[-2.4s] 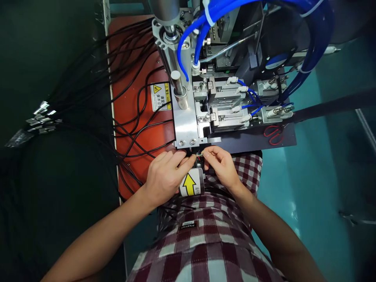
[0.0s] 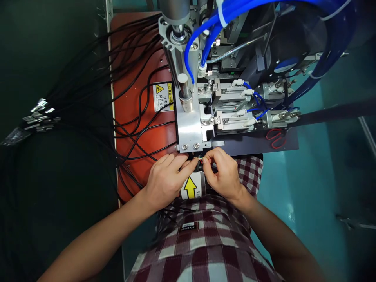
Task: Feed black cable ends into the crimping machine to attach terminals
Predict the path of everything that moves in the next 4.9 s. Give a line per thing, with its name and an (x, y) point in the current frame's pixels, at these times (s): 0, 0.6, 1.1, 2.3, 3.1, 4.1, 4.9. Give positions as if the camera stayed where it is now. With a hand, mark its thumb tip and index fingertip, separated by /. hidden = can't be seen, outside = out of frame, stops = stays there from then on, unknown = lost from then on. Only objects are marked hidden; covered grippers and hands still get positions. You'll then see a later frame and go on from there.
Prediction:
black cable with stripped wire ends: (139, 183) (137, 182) (147, 156) (142, 156) stops
right hand: (206, 159)/(205, 164) (206, 157)/(206, 162) (204, 158)/(204, 161) (205, 156)/(205, 161) (204, 156)/(205, 161) (205, 152)/(204, 155) (204, 153)/(204, 160)

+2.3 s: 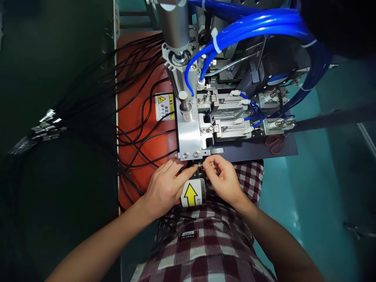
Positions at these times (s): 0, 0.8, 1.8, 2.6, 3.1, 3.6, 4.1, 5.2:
left hand: (188, 175)/(196, 166) (189, 174)/(196, 166) (189, 175)/(196, 165) (188, 174)/(195, 166) (187, 174)/(196, 166) (186, 173)/(195, 169) (183, 174)/(193, 165) (162, 182)/(173, 167)

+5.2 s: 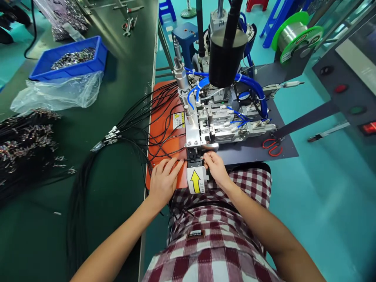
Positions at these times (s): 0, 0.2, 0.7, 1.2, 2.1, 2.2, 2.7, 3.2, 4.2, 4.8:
black cable with stripped wire ends: hidden hidden (165, 194) (175, 169) (198, 162) (197, 162) (199, 164) stops
left hand: (175, 172)/(183, 161) (175, 171)/(183, 160) (167, 183)/(170, 180) (163, 172)/(167, 172) (199, 162)/(205, 154) (199, 162)/(205, 155) (201, 162)/(201, 165) (198, 163)/(201, 165) stops
right hand: (204, 152)/(205, 159) (216, 153)/(211, 158) (229, 161)/(227, 168) (203, 170)/(203, 163) (206, 160)/(205, 162) (202, 163)/(202, 165) (202, 166)/(204, 170) (203, 162)/(204, 165) (203, 165)/(204, 168) (205, 163)/(205, 168)

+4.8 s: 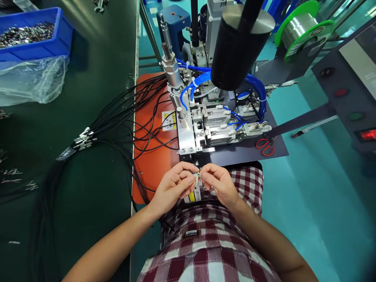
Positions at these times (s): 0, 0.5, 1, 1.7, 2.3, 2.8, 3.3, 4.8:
black cable with stripped wire ends: (196, 174) (196, 175) (197, 175) (196, 179) (198, 182) (195, 175) (193, 172) (194, 163)
left hand: (194, 176)/(197, 172) (196, 175)/(198, 174) (199, 176)/(197, 176) (199, 181)/(197, 177) (202, 181)/(199, 182) (195, 173)/(194, 175) (193, 171)/(191, 175) (185, 168)/(193, 163)
right hand: (202, 172)/(201, 176) (197, 178)/(199, 178) (201, 173)/(202, 176) (198, 176)/(200, 179) (201, 178)/(202, 181) (197, 176)/(200, 178) (197, 172)/(197, 172) (199, 160)/(201, 164)

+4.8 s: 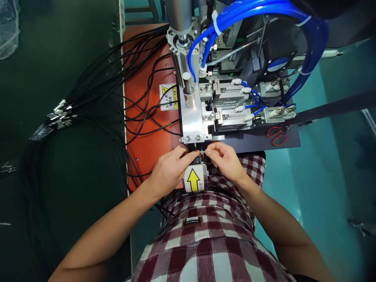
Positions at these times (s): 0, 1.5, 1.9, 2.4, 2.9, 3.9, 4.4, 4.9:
black cable with stripped wire ends: (199, 153) (199, 154) (199, 153) (199, 154) (198, 154) (199, 154) (168, 161) (160, 145)
left hand: (189, 158)/(197, 152) (192, 160)/(199, 154) (192, 160)/(199, 153) (192, 160)/(199, 154) (191, 158)/(197, 153) (191, 165)/(197, 152) (173, 174)/(175, 157) (169, 161)/(176, 144)
right hand: (205, 149)/(207, 154) (205, 149)/(206, 153) (206, 147)/(203, 151) (205, 149)/(205, 152) (203, 157)/(204, 160) (204, 147)/(206, 154) (204, 147)/(207, 154) (221, 148)/(214, 154)

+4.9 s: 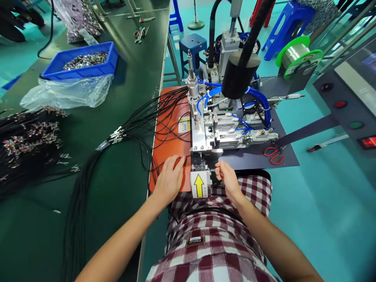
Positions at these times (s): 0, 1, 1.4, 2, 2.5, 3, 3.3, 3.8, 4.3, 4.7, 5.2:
black cable with stripped wire ends: hidden (184, 176) (197, 174) (207, 169) (206, 169) (202, 169) (204, 171) (204, 172) (204, 173) (206, 177) (203, 170)
left hand: (181, 167)/(187, 155) (177, 174)/(183, 176) (187, 179)/(194, 178) (206, 173)/(211, 166) (206, 169)/(210, 164) (203, 169)/(205, 166) (205, 170)/(205, 172) (204, 170)/(204, 172) (204, 171)/(205, 173) (208, 174)/(206, 177) (204, 169)/(203, 173)
right hand: (221, 159)/(216, 165) (227, 166)/(225, 172) (210, 173)/(209, 170) (213, 172)/(213, 171) (209, 172)/(212, 170) (204, 172)/(205, 173) (207, 174)/(207, 175) (207, 172)/(209, 173) (207, 172)/(209, 174) (209, 171)/(210, 176) (205, 170)/(206, 172)

